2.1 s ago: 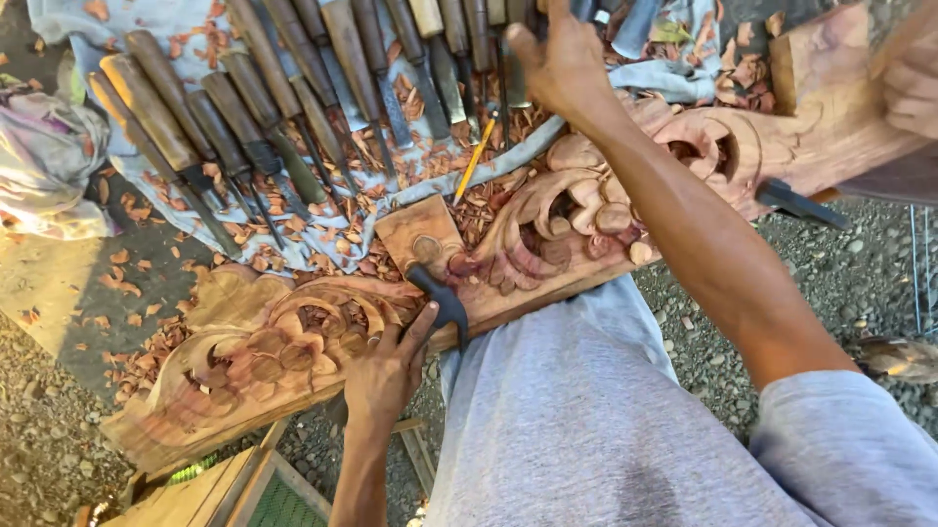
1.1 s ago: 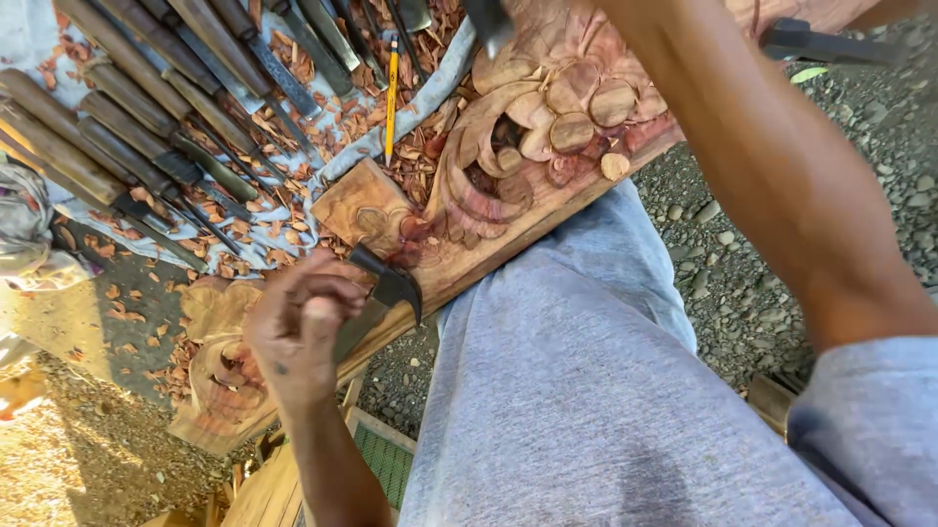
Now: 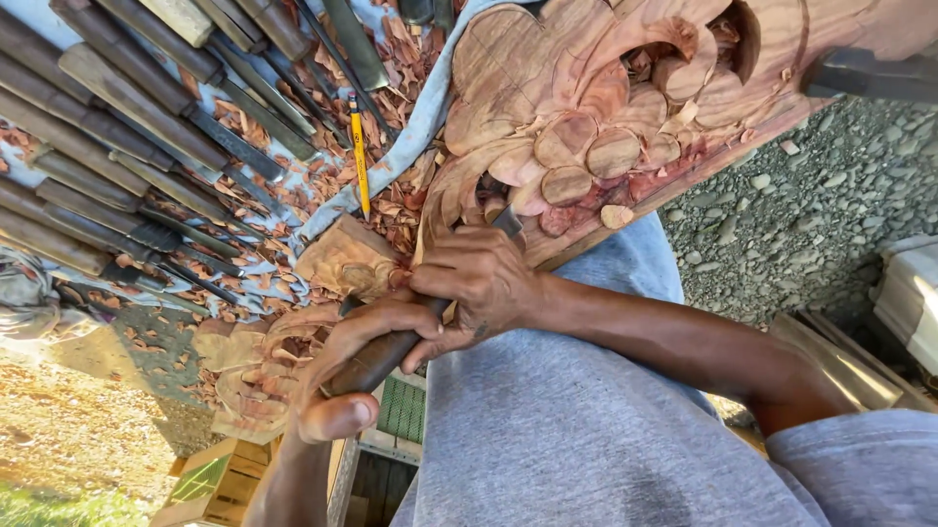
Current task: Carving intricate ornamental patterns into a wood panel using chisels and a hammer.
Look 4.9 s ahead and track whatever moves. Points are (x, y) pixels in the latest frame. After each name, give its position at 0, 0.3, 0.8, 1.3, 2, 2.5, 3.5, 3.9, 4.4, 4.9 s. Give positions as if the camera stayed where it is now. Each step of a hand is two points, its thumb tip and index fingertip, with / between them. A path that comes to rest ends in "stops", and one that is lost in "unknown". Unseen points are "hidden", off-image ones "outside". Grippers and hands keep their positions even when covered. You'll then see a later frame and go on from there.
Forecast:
wide gouge chisel with dark wooden handle: (425, 309) (421, 299) (420, 294) (438, 290) (416, 298) (450, 293) (438, 291) (448, 324) (454, 312) (463, 300)
left hand: (363, 407)/(429, 325) (359, 394)/(430, 319) (357, 388)/(431, 317) (383, 380)/(444, 312) (356, 391)/(423, 323) (395, 402)/(449, 328) (388, 390)/(454, 310) (401, 438)/(460, 358) (426, 427)/(465, 348) (430, 418)/(473, 334)
right hand: (414, 371)/(433, 295) (411, 364)/(437, 289) (413, 361)/(442, 285) (436, 344)/(465, 271) (409, 363)/(441, 287) (447, 361)/(468, 282) (450, 332)/(476, 264) (437, 351)/(455, 290) (454, 346)/(458, 284) (448, 340)/(463, 274)

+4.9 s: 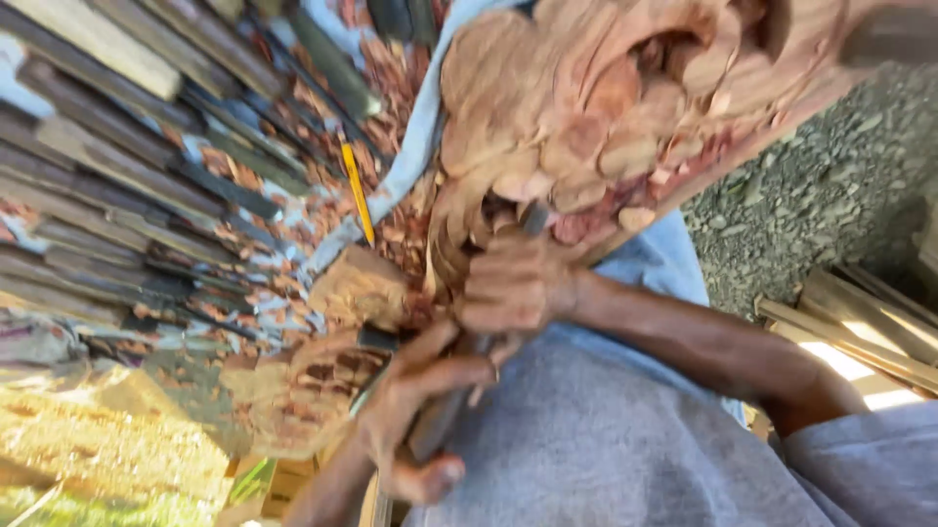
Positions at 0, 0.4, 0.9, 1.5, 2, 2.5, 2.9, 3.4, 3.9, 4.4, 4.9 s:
wide gouge chisel with dark wooden handle: (473, 334) (470, 331) (435, 285) (466, 320) (456, 307) (453, 426) (441, 345) (478, 347) (459, 356) (448, 347) (506, 411)
left hand: (453, 467)/(487, 372) (445, 452)/(480, 370) (378, 400)/(466, 320) (436, 451)/(479, 352) (413, 428)/(468, 336) outside/(467, 468) (392, 461)/(449, 375) (455, 464)/(490, 379) (413, 462)/(461, 374) (396, 463)/(457, 376) outside/(506, 457)
right hand: (464, 370)/(471, 303) (462, 354)/(474, 300) (429, 290)/(454, 249) (460, 358)/(456, 281) (444, 313)/(453, 261) (460, 428)/(465, 367) (446, 389)/(460, 317) (489, 388)/(490, 316) (463, 389)/(476, 320) (455, 392)/(471, 321) (498, 456)/(517, 383)

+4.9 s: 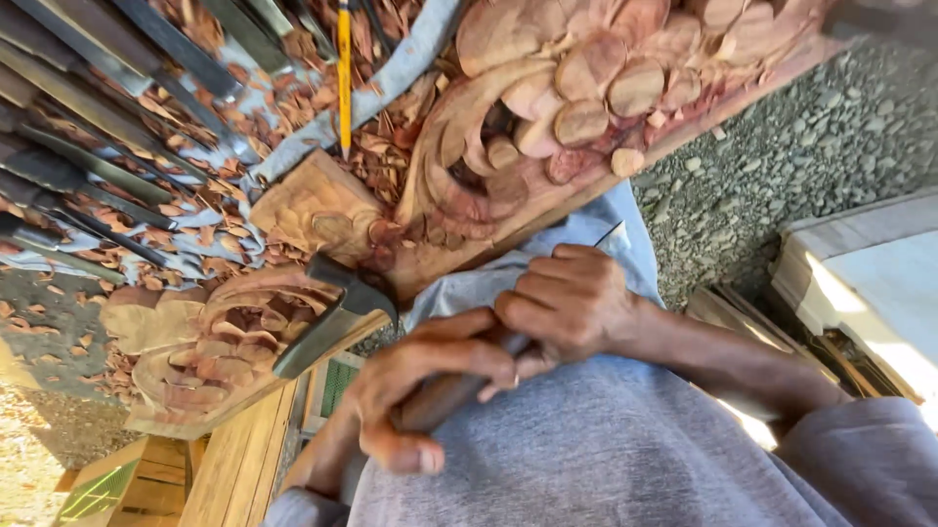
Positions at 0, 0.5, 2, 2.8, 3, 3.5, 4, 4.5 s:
wide gouge chisel with dark wooden handle: (510, 337) (685, 166) (606, 226) (406, 316) (303, 318) (519, 344) (607, 358) (600, 321)
left hand: (426, 461)/(509, 384) (544, 204)/(542, 161) (432, 254)/(441, 216) (387, 391)/(389, 338) (358, 405)/(307, 341) (545, 396)/(505, 359) (610, 403)/(598, 361) (617, 374)/(597, 338)
right hand: (485, 393)/(519, 312) (667, 185)/(665, 177) (575, 237)/(580, 205) (696, 219)/(707, 235) (618, 252)/(624, 213) (627, 370)/(602, 337) (631, 394)/(610, 346) (637, 363)/(596, 326)

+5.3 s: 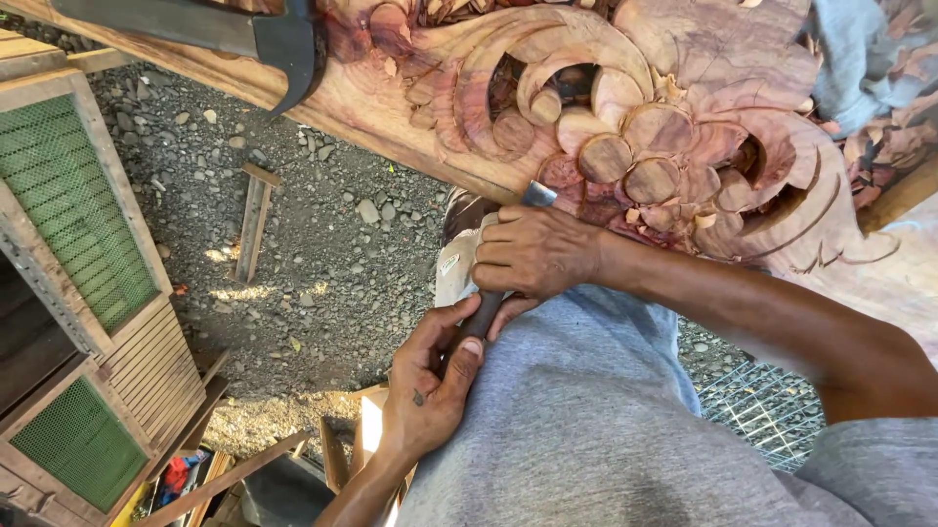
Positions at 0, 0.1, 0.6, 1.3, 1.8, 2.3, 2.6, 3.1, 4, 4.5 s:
wide gouge chisel with dark wooden handle: (495, 285) (493, 286) (493, 281) (494, 275) (487, 263) (491, 271) (497, 272) (499, 270) (495, 249) (495, 238)
left hand: (476, 342)/(475, 303) (474, 342)/(475, 304) (471, 336)/(473, 301) (461, 323)/(462, 294) (413, 321)/(398, 317) (464, 330)/(466, 294) (470, 332)/(470, 296) (470, 327)/(473, 292) (449, 304)/(444, 284) (413, 305)/(392, 326)
right hand: (498, 340)/(499, 280) (497, 338)/(500, 279) (491, 342)/(503, 274) (483, 327)/(505, 264) (475, 314)/(504, 253) (486, 324)/(509, 259) (495, 326)/(510, 259) (495, 325)/(512, 255) (487, 303)/(510, 246) (485, 293)/(509, 239)

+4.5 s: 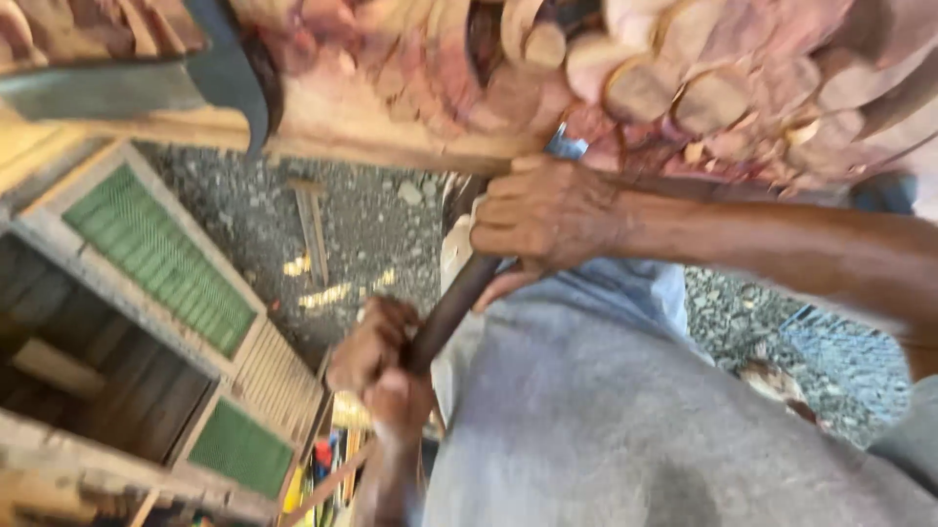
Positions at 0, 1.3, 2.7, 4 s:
wide gouge chisel with dark wooden handle: (488, 256) (491, 239) (508, 229) (491, 265)
left hand: (403, 385)/(402, 386) (369, 350)/(384, 349) (372, 374)/(381, 375) (468, 343)/(467, 293)
right hand: (495, 314)/(507, 247) (474, 300)/(512, 228) (484, 299)/(530, 224) (499, 327)/(487, 262)

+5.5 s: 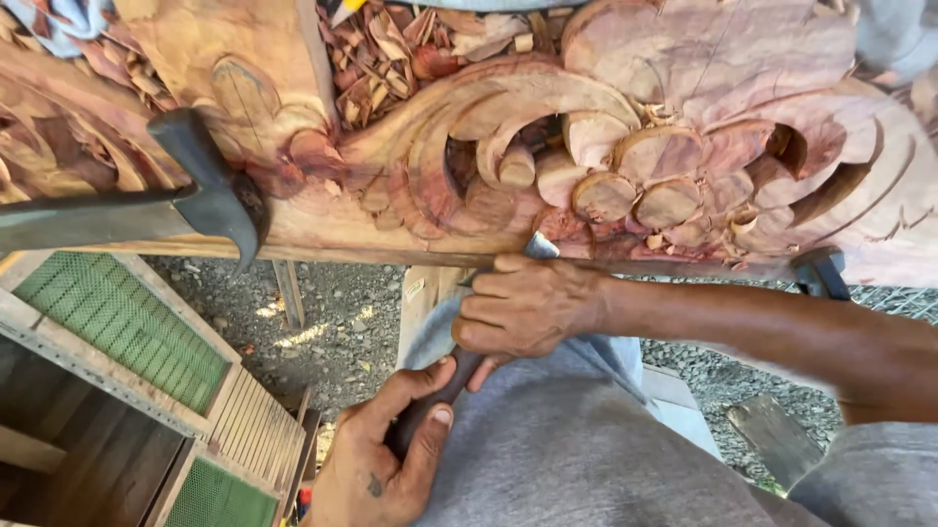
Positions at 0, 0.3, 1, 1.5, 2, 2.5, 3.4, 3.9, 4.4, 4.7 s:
left hand: (442, 407)/(447, 366) (447, 400)/(448, 364) (371, 463)/(375, 453) (381, 461)/(379, 458) (453, 423)/(428, 375) (454, 396)/(457, 349) (376, 483)/(370, 472) (448, 398)/(452, 354) (452, 396)/(456, 356) (376, 419)/(370, 414)
right hand: (479, 389)/(472, 327) (479, 394)/(487, 325) (473, 385)/(492, 317) (475, 373)/(504, 310) (488, 385)/(500, 321) (490, 385)/(497, 318) (471, 380)/(500, 322) (478, 393)/(499, 320) (468, 379)/(498, 320) (451, 382)/(491, 323)

